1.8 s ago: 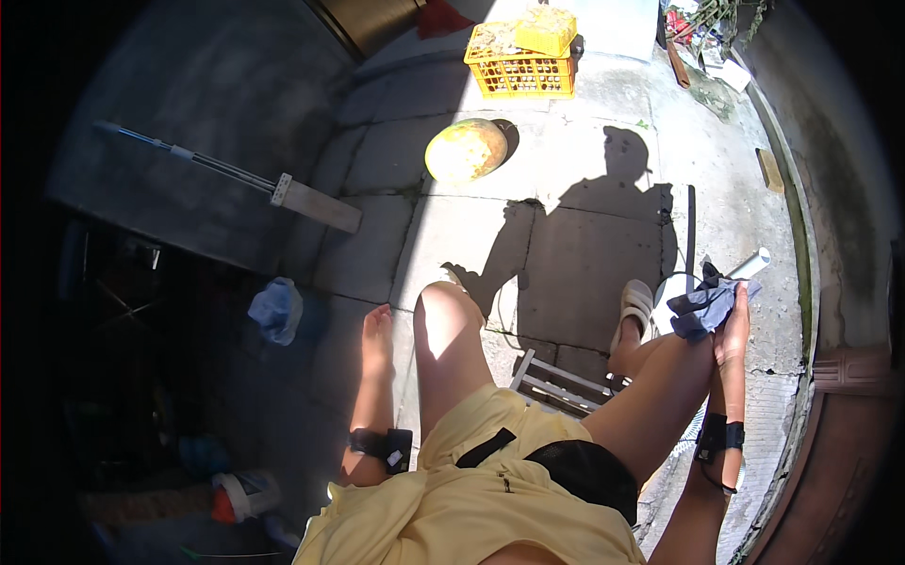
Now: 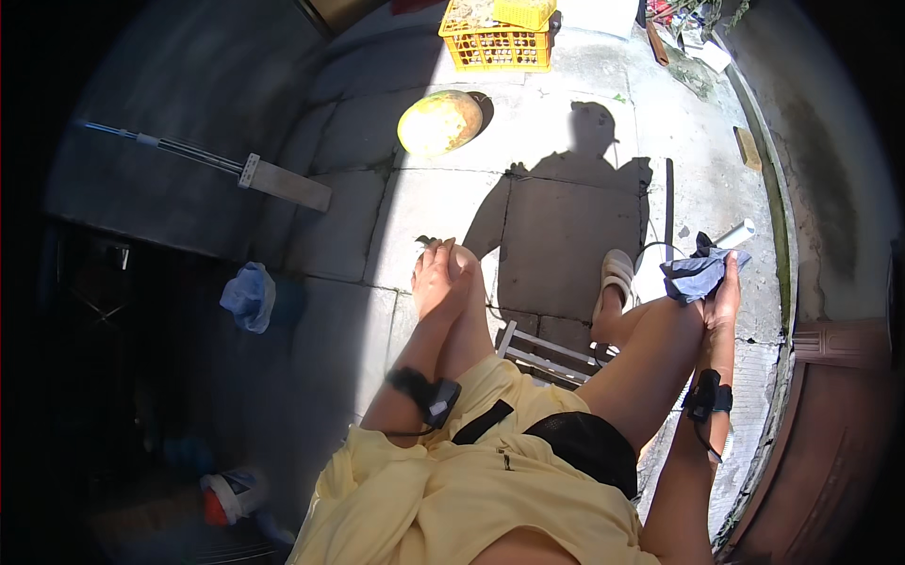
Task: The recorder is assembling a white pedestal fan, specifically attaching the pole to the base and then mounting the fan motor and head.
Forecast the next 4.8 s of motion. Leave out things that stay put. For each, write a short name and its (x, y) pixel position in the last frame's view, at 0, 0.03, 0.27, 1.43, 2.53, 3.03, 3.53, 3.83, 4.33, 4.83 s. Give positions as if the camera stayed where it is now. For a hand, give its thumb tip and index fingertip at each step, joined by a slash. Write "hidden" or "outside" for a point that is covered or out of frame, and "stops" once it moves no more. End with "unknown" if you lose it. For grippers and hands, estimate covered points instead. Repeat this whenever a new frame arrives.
black and white fan head: (677, 392) (677, 392) (677, 392) (648, 389) (639, 389) (642, 389) (637, 390) (641, 391) (654, 389) (718, 367)
blue-gray cloth: (697, 274) (702, 275) (720, 287) (637, 406) (625, 405) (627, 404) (624, 404) (633, 404) (641, 431) (680, 425)
left hand: (473, 262)/(454, 234) (473, 262)/(455, 234) (454, 262)/(444, 239) (367, 263)/(368, 249) (354, 264)/(355, 247) (359, 265)/(360, 250) (327, 277)/(326, 266) (343, 273)/(341, 263) (347, 277)/(345, 265) (372, 273)/(370, 257)
right hand: (735, 249)/(712, 243) (736, 250)/(713, 244) (758, 284)/(738, 263) (626, 407)/(639, 411) (620, 410)/(625, 413) (623, 411)/(626, 412) (614, 401)/(623, 414) (622, 406)/(630, 413) (648, 409)/(646, 413) (706, 389)/(702, 383)

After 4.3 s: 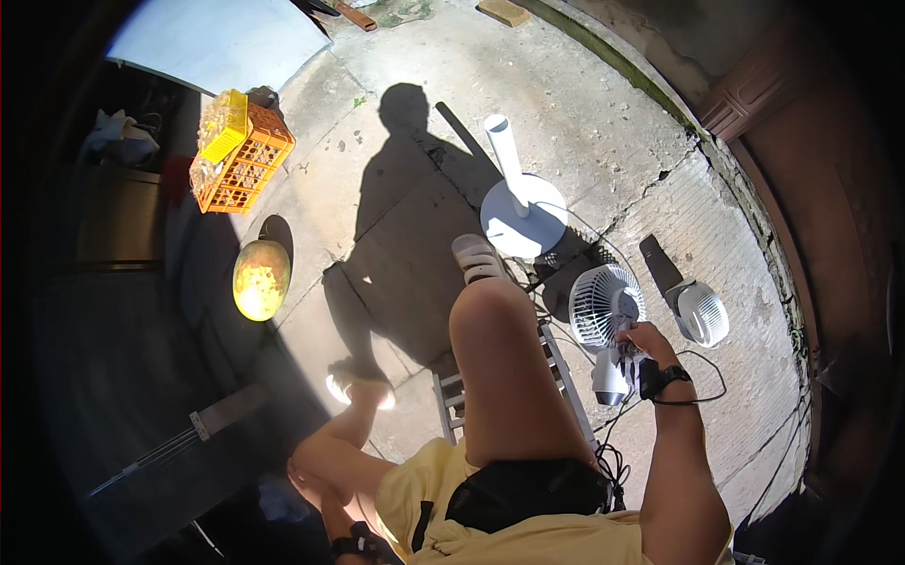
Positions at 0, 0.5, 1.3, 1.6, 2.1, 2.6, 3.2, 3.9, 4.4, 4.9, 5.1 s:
white fan pole with round base: (519, 201) (519, 201) (519, 201) (519, 201) (519, 201) (519, 201) (520, 207) (370, 294) (405, 355) (417, 365) (412, 366)
black and white fan head: (607, 314) (635, 261) (565, 130) (303, 322) (268, 418) (223, 478) (201, 491) (216, 511) (247, 457) (229, 395) (243, 357)
blue-gray cloth: (629, 356) (648, 342) (607, 380) (456, 423) (398, 417) (564, 186) (544, 205) (410, 287) (426, 353) (434, 349) (430, 337)
left hand: (295, 465)/(290, 455) (306, 447)/(297, 436) (314, 447)/(325, 392) (302, 477)/(358, 394) (304, 511)/(349, 436) (279, 524)/(252, 427) (252, 537)/(226, 452) (278, 561)/(251, 471) (314, 502)/(321, 442) (321, 423)/(311, 395) (338, 404)/(323, 376)
right hand: (618, 334)/(621, 335) (644, 288)/(639, 280) (630, 259)/(556, 235) (371, 367)/(357, 338) (339, 404)/(324, 376) (528, 132)/(558, 84) (515, 163)/(517, 151) (354, 265)/(347, 245) (382, 347)/(373, 322) (379, 340)/(367, 316) (378, 329)/(359, 306)

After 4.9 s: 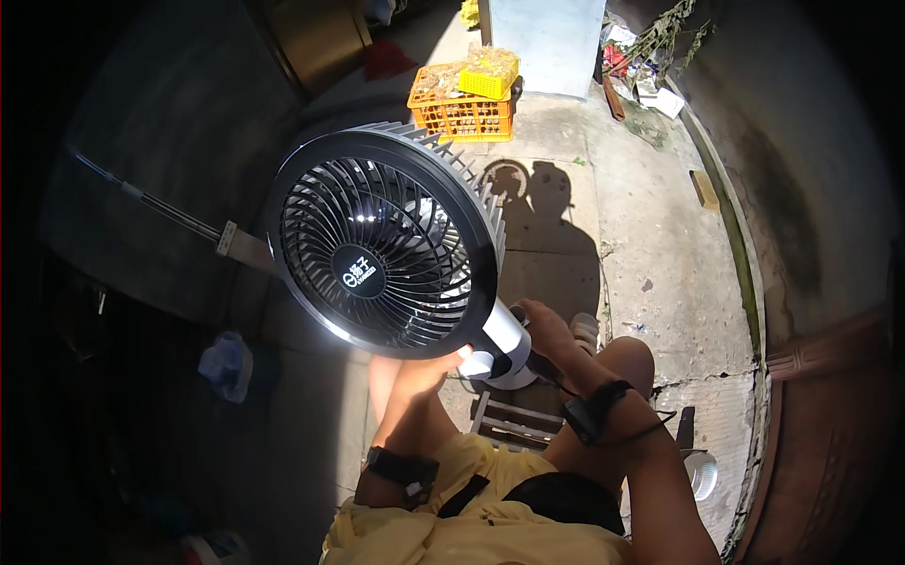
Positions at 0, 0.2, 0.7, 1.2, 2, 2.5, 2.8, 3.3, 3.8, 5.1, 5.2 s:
white fan pole with round base: (511, 370) (514, 366) (504, 356) (504, 356) (504, 356) (504, 356) (504, 356) (504, 356) (517, 338) (549, 287) (552, 290)
black and white fan head: (389, 243) (431, 230) (510, 197) (549, 230) (518, 252) (520, 263) (515, 269) (494, 267) (545, 237) (586, 154) (587, 153)
blue-gray cloth: (546, 367) (557, 357) (591, 350) (583, 342) (577, 344) (568, 350) (566, 350) (549, 347) (574, 330) (580, 260) (581, 260)
left hand: (464, 344)/(467, 317) (480, 343)/(479, 313) (521, 304)/(510, 258) (512, 298)/(513, 269) (508, 316)/(505, 286) (509, 316)/(505, 289) (505, 318)/(499, 289) (497, 317)/(491, 281) (520, 295)/(522, 274) (391, 328)/(386, 303) (400, 323)/(398, 298)
right hand: (512, 328)/(516, 304) (525, 320)/(521, 293) (564, 311)/(559, 303) (559, 288)/(558, 279) (539, 309)/(537, 279) (530, 308)/(528, 283) (528, 309)/(522, 282) (507, 336)/(501, 283) (543, 293)/(544, 275) (567, 201)/(572, 183) (562, 219)/(573, 191)

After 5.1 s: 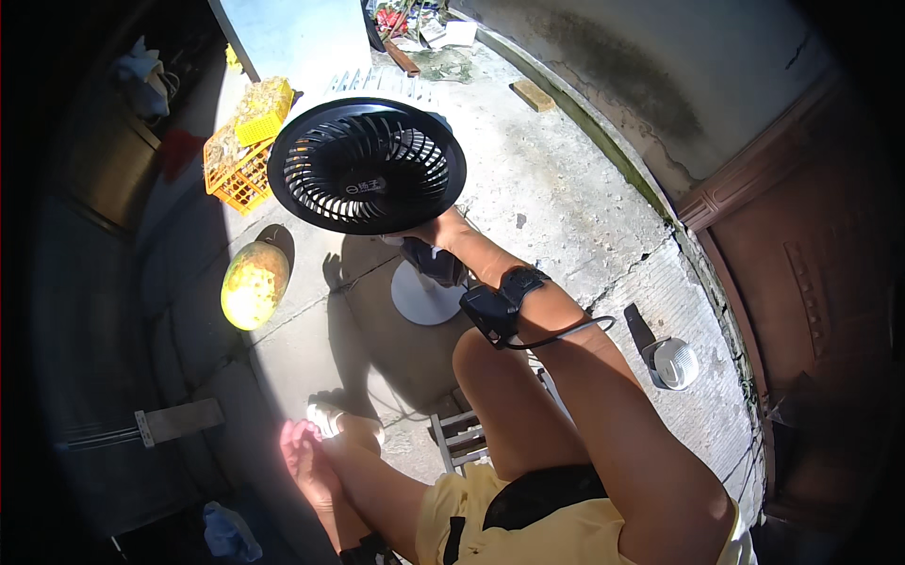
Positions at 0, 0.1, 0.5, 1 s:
white fan pole with round base: (426, 290) (432, 288) (419, 270) (419, 270)
black and white fan head: (368, 158) (371, 154) (346, 161) (346, 161)
blue-gray cloth: (433, 261) (436, 257) (566, 285) (657, 380)
left hand: (307, 441)/(288, 417) (310, 432)/(294, 406) (284, 446)/(268, 421) (284, 435)/(273, 420)
right hand: (383, 213)/(382, 185) (391, 229)/(388, 191) (560, 236)/(590, 215) (663, 368)/(687, 346)

